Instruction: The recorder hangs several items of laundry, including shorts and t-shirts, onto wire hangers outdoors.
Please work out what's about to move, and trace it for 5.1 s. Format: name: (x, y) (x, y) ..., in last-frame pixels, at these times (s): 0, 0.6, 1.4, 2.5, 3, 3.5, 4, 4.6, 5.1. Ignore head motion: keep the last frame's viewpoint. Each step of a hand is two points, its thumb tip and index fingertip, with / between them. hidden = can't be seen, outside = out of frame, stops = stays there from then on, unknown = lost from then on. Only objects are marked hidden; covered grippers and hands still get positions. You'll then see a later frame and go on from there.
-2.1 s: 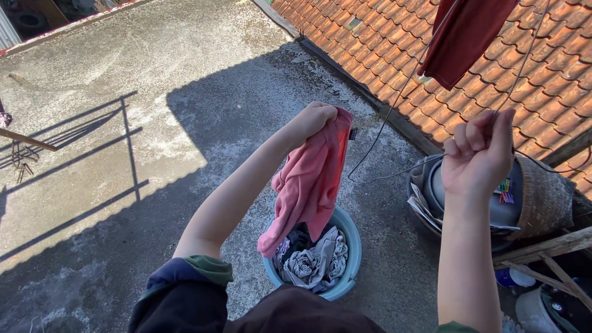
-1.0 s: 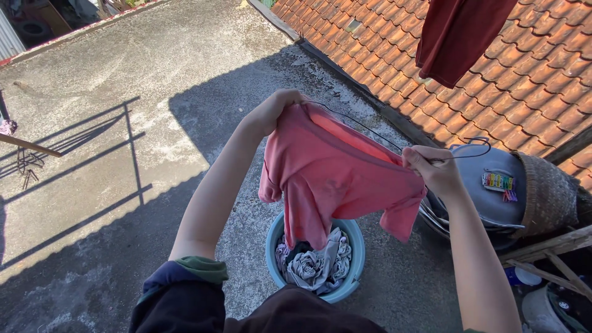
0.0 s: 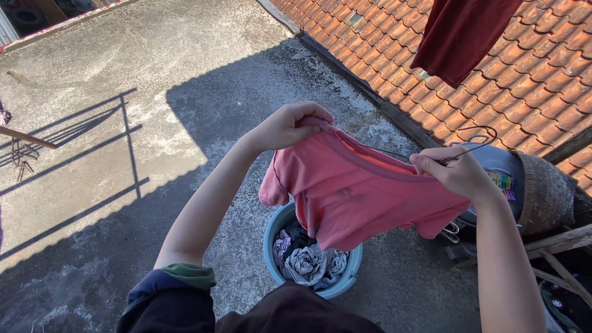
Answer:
pink t-shirt: (356, 190) (352, 194) (369, 198) (375, 195) (356, 188) (366, 192) (336, 157) (280, 171) (182, 221)
wire hanger: (407, 159) (403, 149) (424, 152) (447, 154) (422, 147) (390, 125) (352, 82) (252, 100) (114, 156)
left hand: (314, 126)/(327, 118) (320, 123)/(319, 123) (277, 109)/(276, 115) (305, 128)/(301, 137) (304, 121)/(299, 127) (315, 126)/(303, 118) (272, 85)/(261, 81) (179, 141)/(166, 145) (44, 234)/(36, 238)
right hand: (414, 159)/(417, 170) (405, 145)/(408, 160) (429, 151)/(429, 158) (450, 155)/(451, 167) (425, 150)/(422, 158) (386, 126)/(381, 128) (432, 129)/(425, 122) (331, 93)/(334, 96) (201, 121)/(207, 118)

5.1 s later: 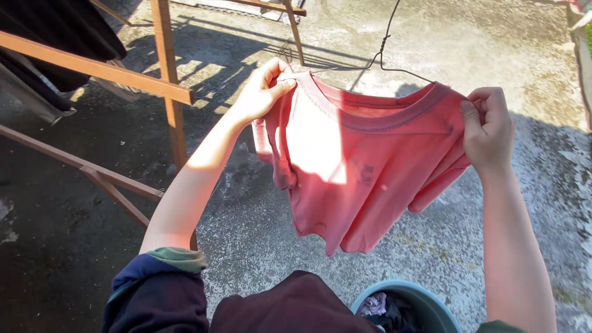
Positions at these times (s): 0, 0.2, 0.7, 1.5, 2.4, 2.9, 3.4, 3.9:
pink t-shirt: (359, 157) (327, 124) (275, 57) (188, 14) outside outside outside outside
wire hanger: (377, 68) (331, 37) outside outside outside outside hidden hidden
left hand: (294, 81)/(289, 79) (259, 61)/(254, 61) (194, 25)/(186, 25) (80, 24)/(74, 23) outside outside unknown
right hand: (465, 100)/(472, 102) (417, 59)/(423, 60) outside outside outside outside unknown

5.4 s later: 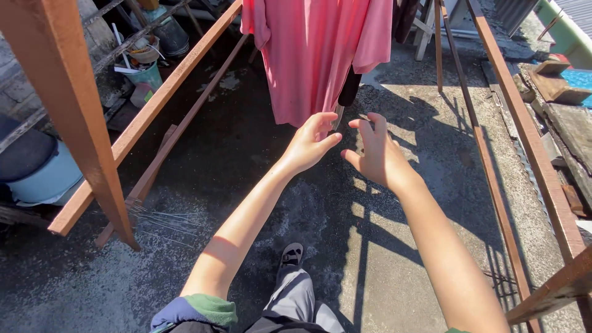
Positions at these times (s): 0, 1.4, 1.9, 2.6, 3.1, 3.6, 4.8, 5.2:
wire hanger: hidden hidden hidden hidden hidden hidden (73, 265) (45, 263)
left hand: (340, 136)/(335, 114) outside outside outside outside (42, 198)/(53, 197) (81, 247)/(88, 243) (80, 246)/(89, 242)
right hand: (345, 154)/(357, 121) outside outside outside (15, 182)/(31, 165) (19, 219)/(37, 209) (64, 252)/(63, 253) (9, 259)/(9, 262)

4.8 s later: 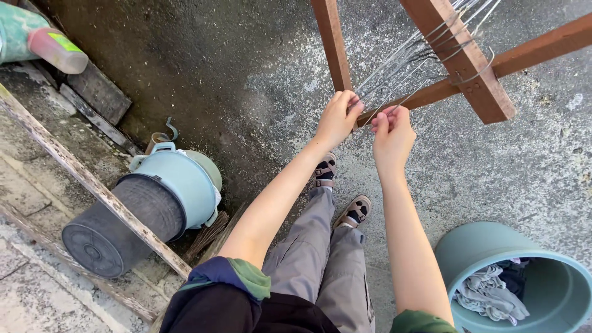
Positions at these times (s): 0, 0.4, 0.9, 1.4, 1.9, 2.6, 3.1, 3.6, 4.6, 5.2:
wire hanger: (421, 88) (414, 116) (410, 216) (511, 280) (539, 325) (546, 310) (547, 294) (558, 311) outside hidden
light grey t-shirt: (486, 291) (486, 291) (486, 291) (486, 291) (486, 291) (486, 291) (529, 253) outside outside hidden
left hand: (363, 106)/(356, 102) (359, 110)/(353, 102) (390, 158)/(397, 129) (503, 236)/(507, 230) (533, 292)/(537, 289) (490, 238)/(499, 226) (489, 239)/(497, 236) (565, 310)/(568, 304) outside outside
right hand: (381, 112)/(383, 113) (380, 168)/(383, 169) (418, 261)/(418, 257) outside/(517, 325) outside (549, 324)/(541, 318) (544, 306)/(538, 302) (539, 308)/(550, 314) outside unknown

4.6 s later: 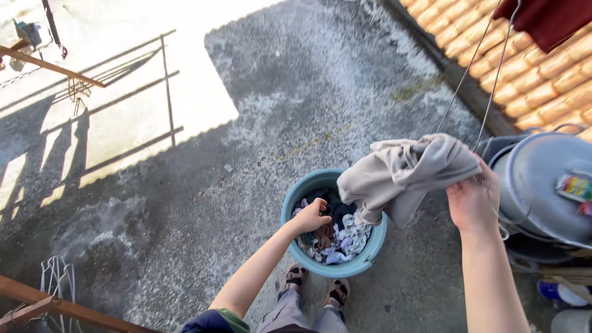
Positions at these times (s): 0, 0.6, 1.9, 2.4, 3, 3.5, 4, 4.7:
wire hanger: (476, 120) outside (421, 34) (434, 24) (534, 80) (373, 136) (457, 72) (493, 115)
light grey t-shirt: (407, 171) (435, 177) (356, 172) (372, 156) (372, 169) (274, 198) (323, 168) (291, 240)
left hand: (331, 220)/(324, 201) (289, 134)/(296, 121) (345, 101)/(361, 90) (350, 135)/(351, 120) (312, 109)/(317, 111) (350, 114)/(353, 104) (304, 108)/(306, 95) (338, 123)/(368, 100)
right hand: (458, 163)/(455, 152) (569, 93)/(558, 90) (422, 42)/(411, 49) (434, 17)/(421, 16) (530, 70)/(522, 68) (341, 137)/(356, 110) (455, 76)/(450, 88) (552, 132)/(504, 127)

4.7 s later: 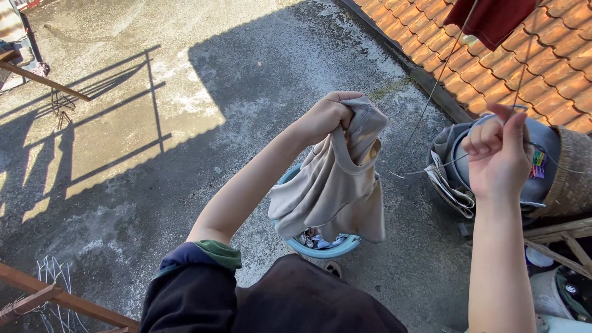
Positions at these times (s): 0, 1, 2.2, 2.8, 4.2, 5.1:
wire hanger: (472, 106) (386, 125) (420, 156) (440, 149) (437, 140) (384, 132)
light grey t-shirt: (333, 180) (347, 150) (428, 198) (385, 184) (381, 190) (364, 177)
left hand: (344, 120)/(369, 101) (318, 95)/(329, 66) (315, 143)/(327, 130) (296, 110)/(299, 98) (307, 149)/(315, 144) (309, 106)/(311, 98)
right hand: (517, 116)/(481, 116) (409, 134)/(403, 152) (428, 156)/(433, 161) (450, 147)/(460, 165) (447, 139)/(453, 150) (388, 124)/(383, 140)

